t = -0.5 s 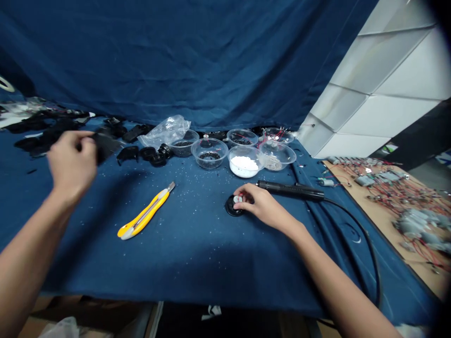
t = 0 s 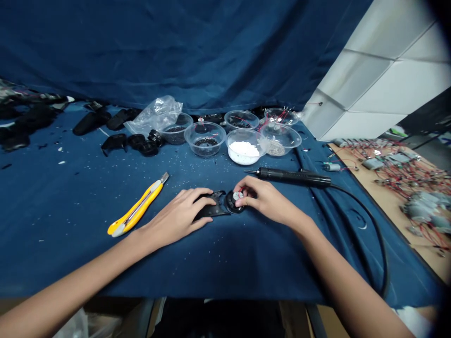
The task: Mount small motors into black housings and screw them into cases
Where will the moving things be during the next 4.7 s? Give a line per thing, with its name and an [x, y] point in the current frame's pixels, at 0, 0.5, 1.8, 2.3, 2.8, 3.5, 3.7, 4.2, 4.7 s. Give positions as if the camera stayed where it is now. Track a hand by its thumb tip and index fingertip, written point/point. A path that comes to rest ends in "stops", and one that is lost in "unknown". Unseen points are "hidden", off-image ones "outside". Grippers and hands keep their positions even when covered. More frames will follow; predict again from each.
black oblong plastic case: [214, 204] [222, 199] [221, 201] [224, 208] [238, 203] stops
round black housing with motor: [236, 200] [237, 198] [236, 198] [239, 202] [216, 194] [221, 202] stops
black corded electric screwdriver: [292, 177] [292, 177] [292, 177] [292, 177] [292, 177] [377, 167] [379, 142] [343, 152] [321, 160]
left hand: [212, 221]/[216, 204] [218, 214]/[227, 201] [219, 217]/[226, 204] [235, 204]/[244, 202] [223, 198]/[210, 190] [230, 221]/[233, 192] [223, 187]/[223, 165] [187, 126]/[183, 131] [179, 105]/[176, 114]
right hand: [236, 202]/[237, 195] [235, 202]/[236, 196] [234, 210]/[230, 189] [231, 218]/[231, 195] [297, 170]/[284, 184] [353, 153]/[359, 155] [402, 128]/[388, 134] [332, 146]/[339, 141] [323, 145]/[323, 149]

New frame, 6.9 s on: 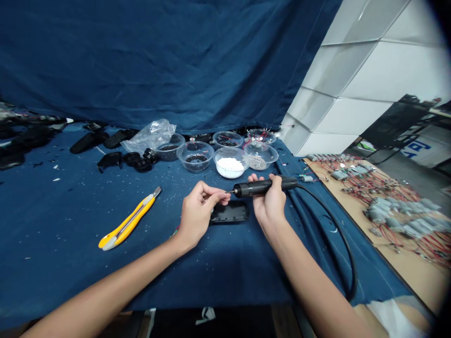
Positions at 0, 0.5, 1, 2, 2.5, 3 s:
black corded electric screwdriver: [266, 187] [269, 187] [277, 187] [274, 164] [235, 158] [237, 158]
left hand: [225, 191]/[221, 195] [222, 195]/[223, 195] [228, 206]/[225, 191] [221, 227]/[221, 202] stops
right hand: [270, 175]/[270, 178] [272, 175]/[272, 178] [281, 174]/[281, 177] [241, 170]/[257, 165] [202, 171]/[224, 161] [205, 168]/[226, 158]

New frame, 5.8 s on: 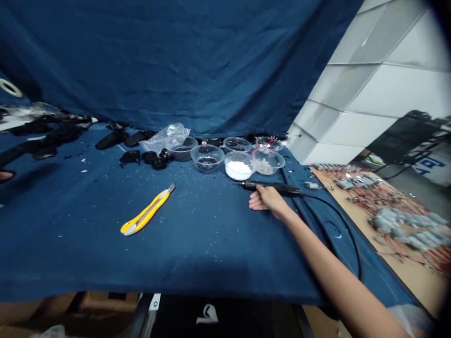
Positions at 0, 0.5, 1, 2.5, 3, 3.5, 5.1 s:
small silver motor with red wires: [314, 186] [314, 186] [315, 184] [300, 184] [296, 185] [299, 184] [247, 197]
right hand: [258, 188]/[252, 196] [368, 214]/[368, 215] [320, 188]/[315, 184] [303, 190]/[302, 185] [313, 188]/[307, 186] [317, 184]/[314, 184] [249, 204]/[247, 201]

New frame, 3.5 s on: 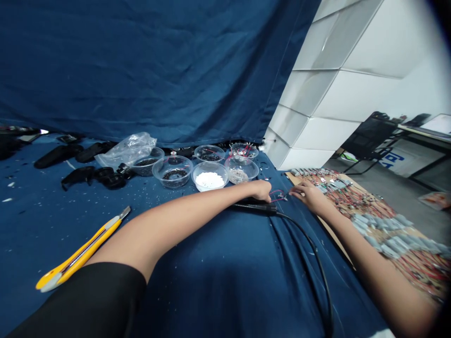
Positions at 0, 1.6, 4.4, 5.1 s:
small silver motor with red wires: [271, 196] [211, 221] stops
right hand: [291, 192]/[289, 193] [216, 227]/[213, 223] [218, 229]/[215, 221] [218, 225]/[214, 215]

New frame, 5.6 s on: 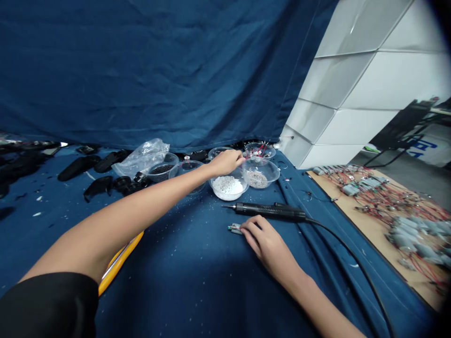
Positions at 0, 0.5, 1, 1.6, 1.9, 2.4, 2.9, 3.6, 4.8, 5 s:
yellow utility knife: [123, 256] [123, 256] [123, 256] [123, 256] [128, 248] [155, 265] [173, 268] [182, 265] stops
left hand: [244, 158]/[240, 162] [225, 193]/[229, 192] [224, 181]/[231, 178] [191, 242]/[200, 224] [134, 254]/[126, 236] [149, 275]/[156, 272] [168, 285]/[175, 254] [172, 286]/[180, 253] [173, 284]/[181, 251] [172, 281]/[180, 250]
right hand: [245, 230]/[239, 229] [244, 231]/[239, 230] [241, 235]/[239, 228] [221, 247]/[217, 244] [206, 244]/[208, 246] [204, 248]/[202, 250] [206, 245]/[204, 249] stops

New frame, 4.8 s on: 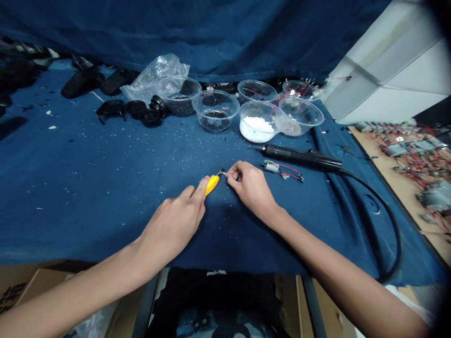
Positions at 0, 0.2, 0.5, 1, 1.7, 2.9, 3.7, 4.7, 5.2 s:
yellow utility knife: [207, 190] [204, 189] [204, 190] [166, 175] [158, 179] stops
small silver motor with red wires: [272, 166] [272, 166] [272, 166] [272, 166] [271, 164] [278, 178] [263, 171] [261, 176] [258, 175]
left hand: [201, 200]/[208, 177] [201, 197]/[206, 176] [200, 199]/[206, 177] [165, 187]/[186, 165] [228, 173]/[227, 176] [267, 190]/[266, 188] [260, 186]/[249, 184] [252, 181]/[246, 184] [252, 180]/[245, 183]
right hand: [230, 176]/[229, 177] [230, 176]/[229, 177] [230, 176]/[228, 177] [230, 176]/[228, 178] [273, 158]/[276, 176] [270, 165]/[276, 174] [255, 173]/[251, 171] [252, 179]/[258, 187] [247, 176]/[263, 185]

